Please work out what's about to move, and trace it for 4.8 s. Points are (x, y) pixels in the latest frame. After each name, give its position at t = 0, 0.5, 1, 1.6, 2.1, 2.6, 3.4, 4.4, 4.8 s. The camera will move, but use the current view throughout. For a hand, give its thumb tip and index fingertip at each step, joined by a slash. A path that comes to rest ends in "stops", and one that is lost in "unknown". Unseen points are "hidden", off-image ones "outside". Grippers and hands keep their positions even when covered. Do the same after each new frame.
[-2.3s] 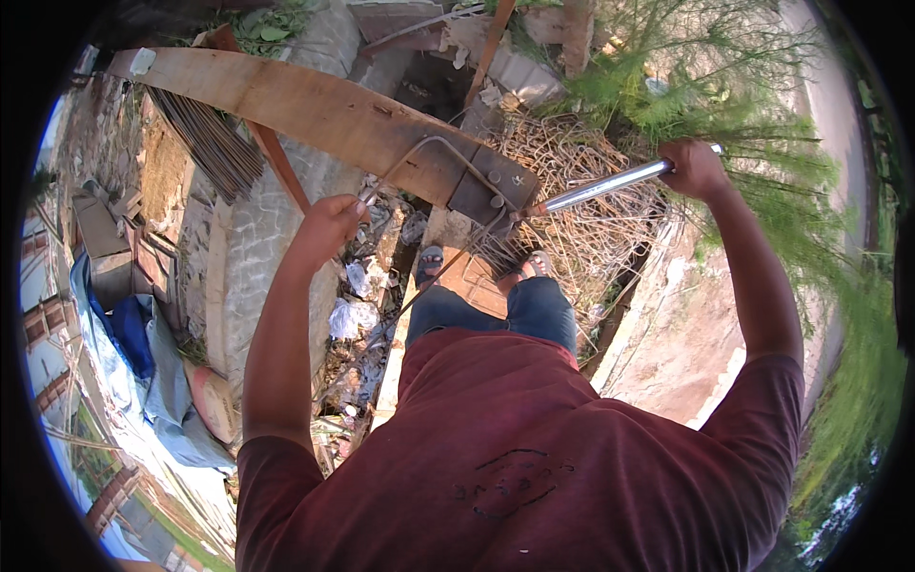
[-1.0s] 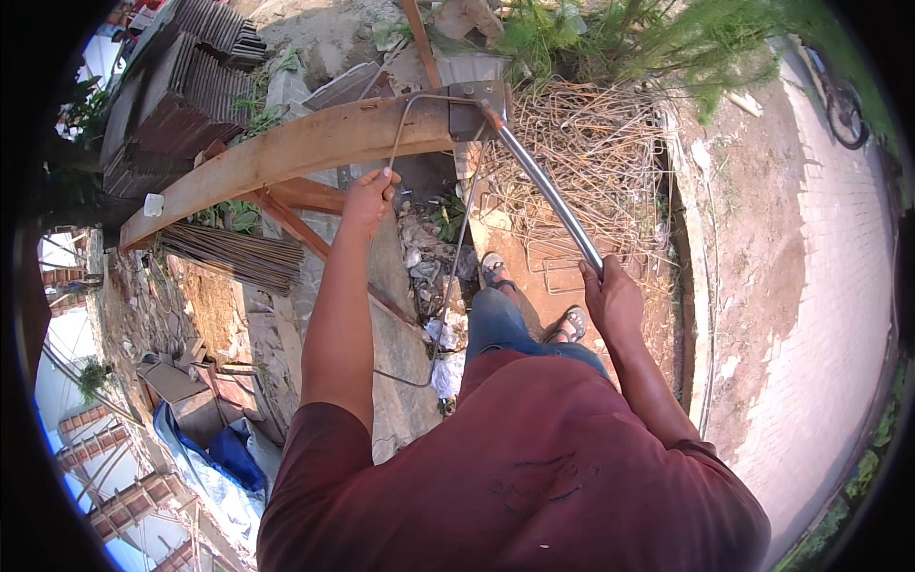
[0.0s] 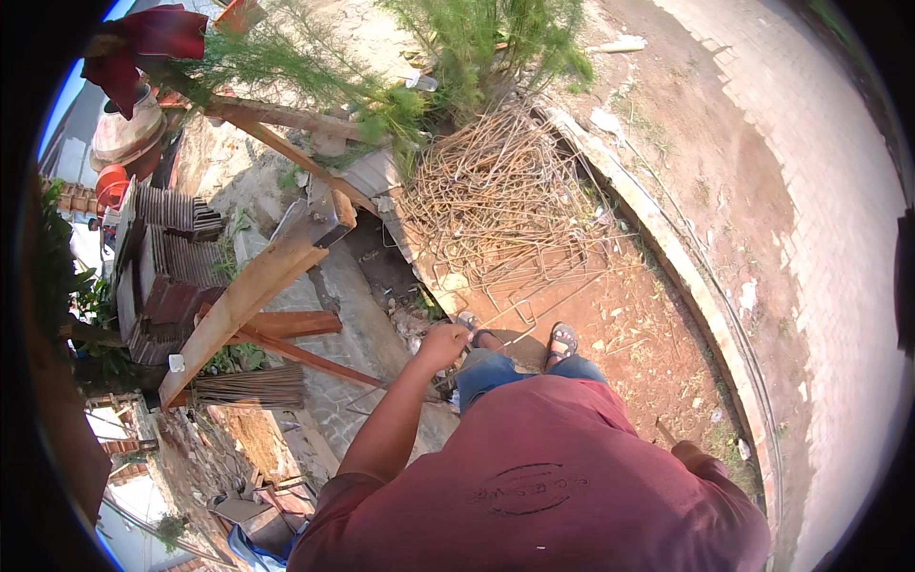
steel rebar bending wrench: (672, 439) (645, 369) (642, 344) (595, 282) (651, 363) (539, 312) (269, 264) (280, 260) (278, 267)
left hand: (468, 338)/(466, 338) (532, 81)/(512, 51) unknown
right hand: (674, 447)/(679, 449) (648, 406)/(654, 420) (650, 362)/(657, 364) (620, 313)/(630, 310) (655, 381)/(660, 380) (567, 329)/(584, 317) (276, 258)/(273, 245) stops

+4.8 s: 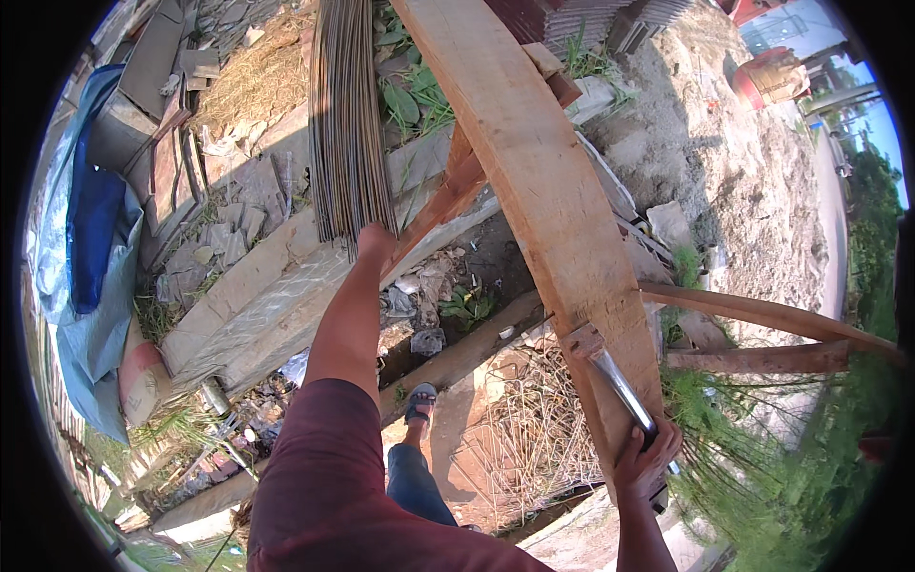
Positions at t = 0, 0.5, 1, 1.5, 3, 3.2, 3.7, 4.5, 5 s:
steel rebar bending wrench: (626, 395) (631, 384) (636, 349) (504, 486) (627, 544) (625, 555) (636, 533) (649, 526) (670, 515)
thin steel rebar rod: hidden (391, 279) (382, 391) (489, 522) (631, 431) (629, 430) (633, 433) (629, 434) (621, 442)
left hand: (384, 240)/(383, 240) (408, 354)/(420, 358) (418, 434)/(433, 448) (525, 548)/(523, 547) (641, 396)/(638, 362) (638, 395)/(635, 362) (638, 389)/(634, 360) (637, 388)/(633, 354) (633, 388)/(630, 353)
right hand: (640, 428)/(658, 418) (637, 414)/(654, 408) (628, 389)/(642, 389) (476, 505)/(486, 493) (626, 558)/(633, 560) (624, 567)/(629, 569) (631, 551)/(635, 554) (629, 549)/(632, 551) (670, 534)/(676, 531)

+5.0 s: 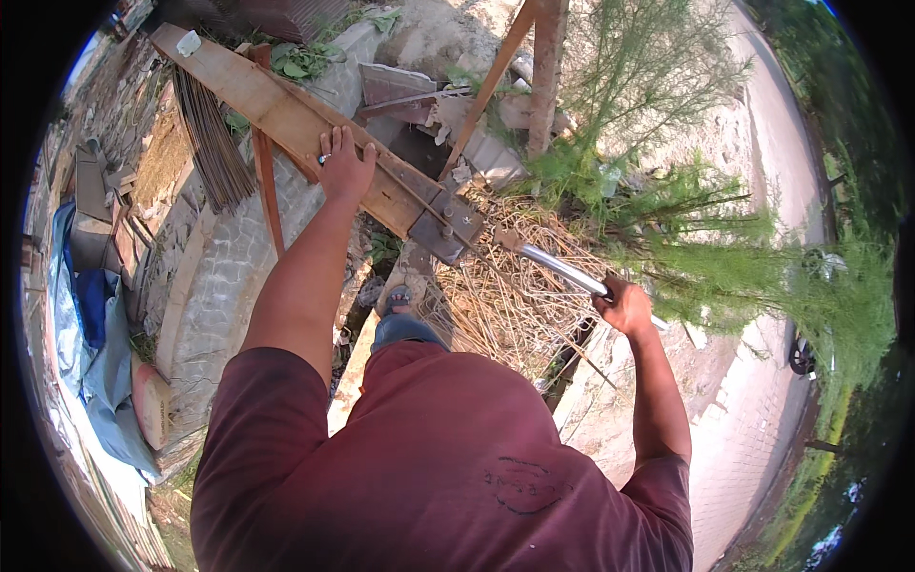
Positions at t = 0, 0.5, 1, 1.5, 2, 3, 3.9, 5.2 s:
steel rebar bending wrench: (575, 275) (555, 245) (540, 212) (541, 221) (555, 226) (548, 231) (529, 291) (479, 328)
thin steel rebar rod: (429, 210) (433, 214) (433, 217) (432, 215) (450, 215) (432, 243) (421, 199) (430, 200)
left hand: (367, 148)/(342, 128) (368, 151)/(344, 130) (365, 150)/(342, 128) (366, 150)/(343, 128) (368, 174)/(345, 150) (502, 412)/(504, 415) (357, 475)/(356, 475) (332, 330)/(328, 336)
right hand: (598, 300)/(608, 296) (581, 254)/(589, 248) (558, 190)/(567, 190) (559, 203)/(570, 204) (571, 212)/(581, 214) (573, 243)/(574, 236) (533, 297)/(550, 299) (498, 377)/(492, 400)

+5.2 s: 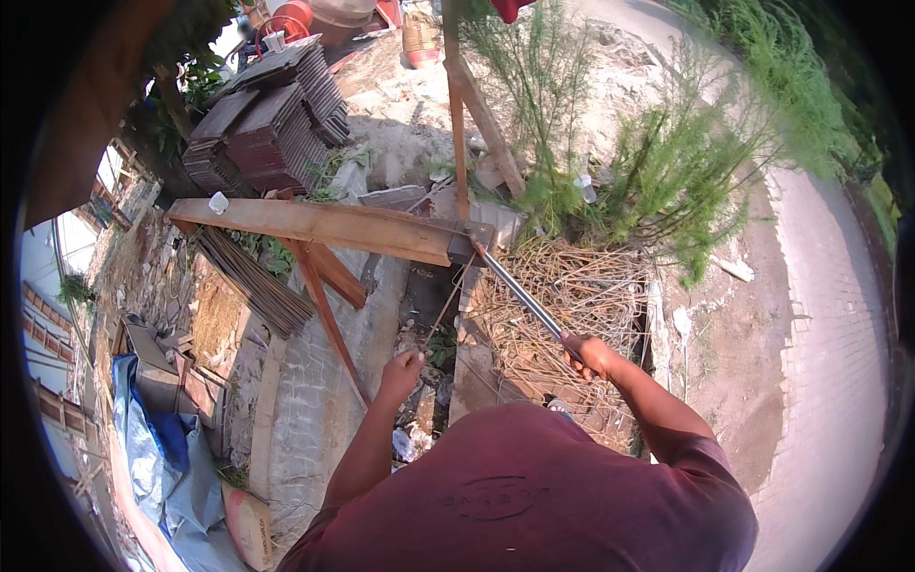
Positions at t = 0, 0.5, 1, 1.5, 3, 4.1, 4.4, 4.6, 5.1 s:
steel rebar bending wrench: (529, 302) (537, 299) (519, 309) (533, 278) (546, 235) (553, 224) (576, 255) (570, 247) (560, 228)
thin steel rebar rod: (455, 232) (452, 232) (447, 231) (489, 209) (472, 249) (464, 243) stops
left hand: (417, 359)/(415, 370) (421, 343)/(415, 353) (409, 339)/(405, 351) (460, 361)/(454, 373) (390, 340)/(390, 357) (416, 268)/(415, 288) stops
right hand: (562, 332)/(570, 359) (568, 323)/(580, 351) (548, 341)/(556, 368) (567, 341)/(586, 346) (568, 285)/(577, 286) (585, 273)/(597, 275) (617, 243)/(627, 239) (604, 217)/(611, 215) (585, 183)/(580, 183)

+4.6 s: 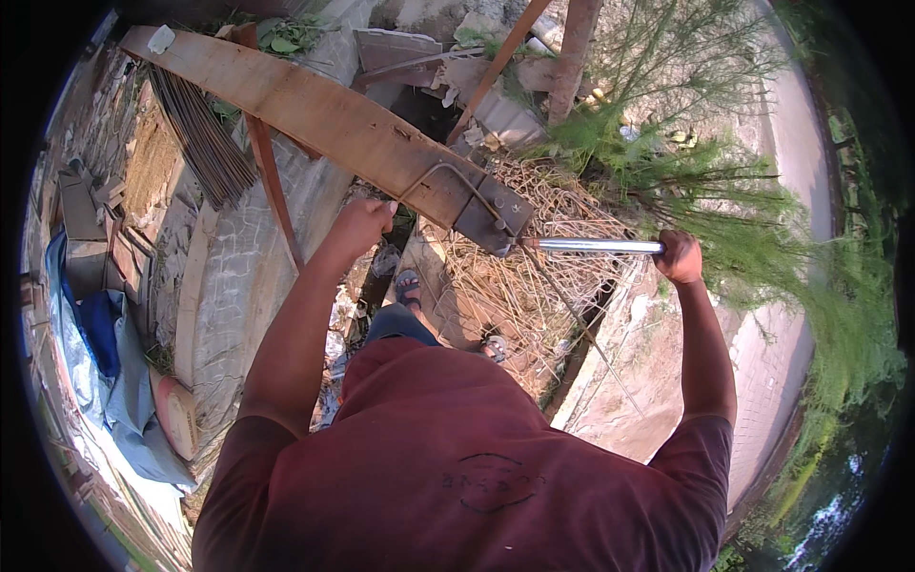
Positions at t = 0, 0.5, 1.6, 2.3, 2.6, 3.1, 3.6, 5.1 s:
steel rebar bending wrench: (598, 246) (597, 209) (587, 195) (561, 288) (571, 293) (548, 314) (506, 313) (569, 276)
thin steel rebar rod: (478, 194) (476, 194) (459, 161) (480, 267) (485, 229) (478, 193) (474, 186) (477, 180)
left hand: (395, 205)/(382, 230) (393, 206)/(383, 232) (471, 349)/(458, 333) (389, 409)/(382, 411) (367, 410)/(363, 406) (340, 409)/(337, 408) (288, 355)/(284, 354) (221, 338)/(238, 327)
right hand: (655, 243)/(663, 246) (656, 182)/(651, 178) (642, 212)/(646, 207) (590, 324)/(606, 318) (593, 334)/(606, 326) (576, 360)/(572, 376) (520, 380)/(512, 397) (594, 350)/(604, 354)

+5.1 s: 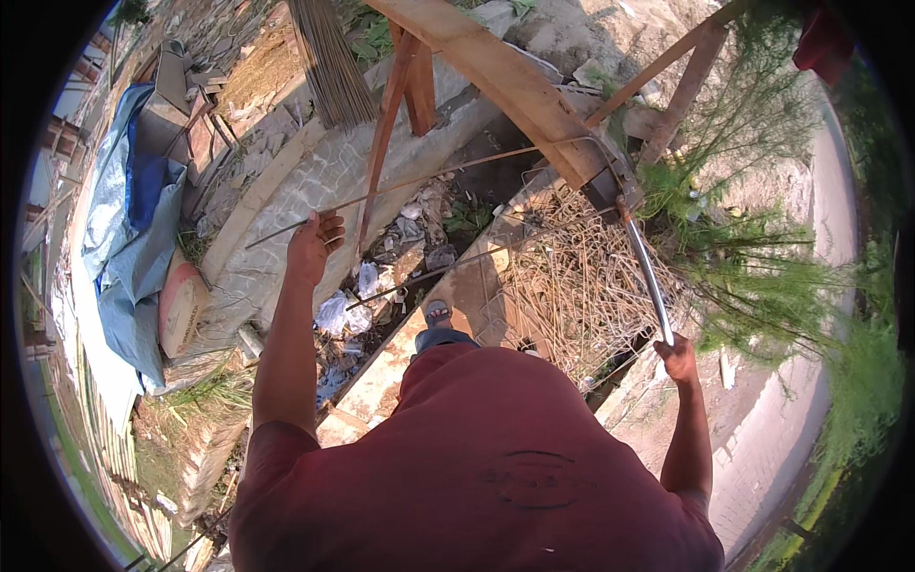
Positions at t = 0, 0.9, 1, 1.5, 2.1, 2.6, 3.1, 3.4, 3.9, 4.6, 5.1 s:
steel rebar bending wrench: (648, 272) (756, 290) (780, 332) (825, 410) (749, 291) (716, 201) (627, 228) (667, 182) (712, 139) (668, 210) (660, 203)
thin steel rebar rod: (608, 162) (703, 259) (698, 224) (755, 209) (850, 176) hidden outside outside outside (455, 49) (467, 30)
left hand: (312, 211)/(332, 212) (749, 1)/outside (777, 91)/(749, 77) (791, 292)/(785, 274) (838, 206)/(873, 190) unknown
right hand: (656, 343)/(663, 350) (690, 335)/(688, 343) (714, 359)/(712, 365) (769, 431)/(773, 427) (702, 321)/(697, 324) (674, 222)/(673, 223) (596, 255)/(598, 255) (635, 217)/(642, 214) (686, 206)/(694, 211) (649, 258)/(656, 268) (642, 246)/(650, 260)

